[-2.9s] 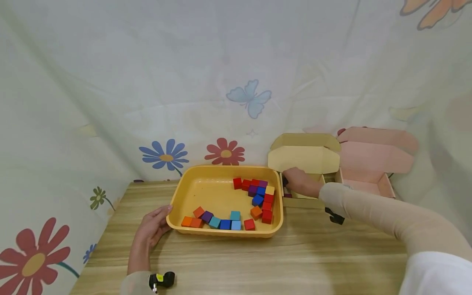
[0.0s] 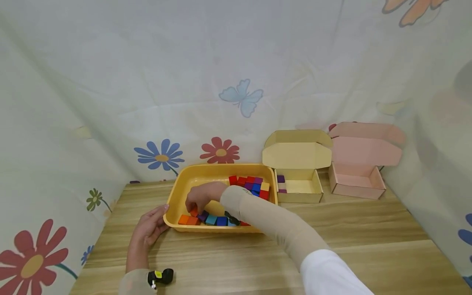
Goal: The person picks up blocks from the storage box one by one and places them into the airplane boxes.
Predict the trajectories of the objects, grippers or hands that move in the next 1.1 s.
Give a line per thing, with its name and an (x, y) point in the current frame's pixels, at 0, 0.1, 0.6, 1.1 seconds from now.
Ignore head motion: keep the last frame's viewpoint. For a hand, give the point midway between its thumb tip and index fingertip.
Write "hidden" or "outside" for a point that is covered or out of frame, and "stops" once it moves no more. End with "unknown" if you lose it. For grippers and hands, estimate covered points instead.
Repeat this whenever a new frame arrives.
red-orange block: (194, 211) (194, 212) (195, 209) (211, 194)
right hand: (191, 213) (192, 213) (193, 211) (207, 196)

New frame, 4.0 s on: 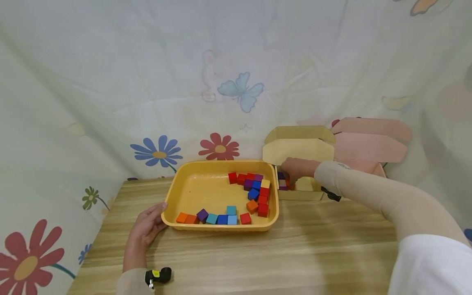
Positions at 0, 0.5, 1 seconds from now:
right hand: (285, 183) (279, 176) (243, 176)

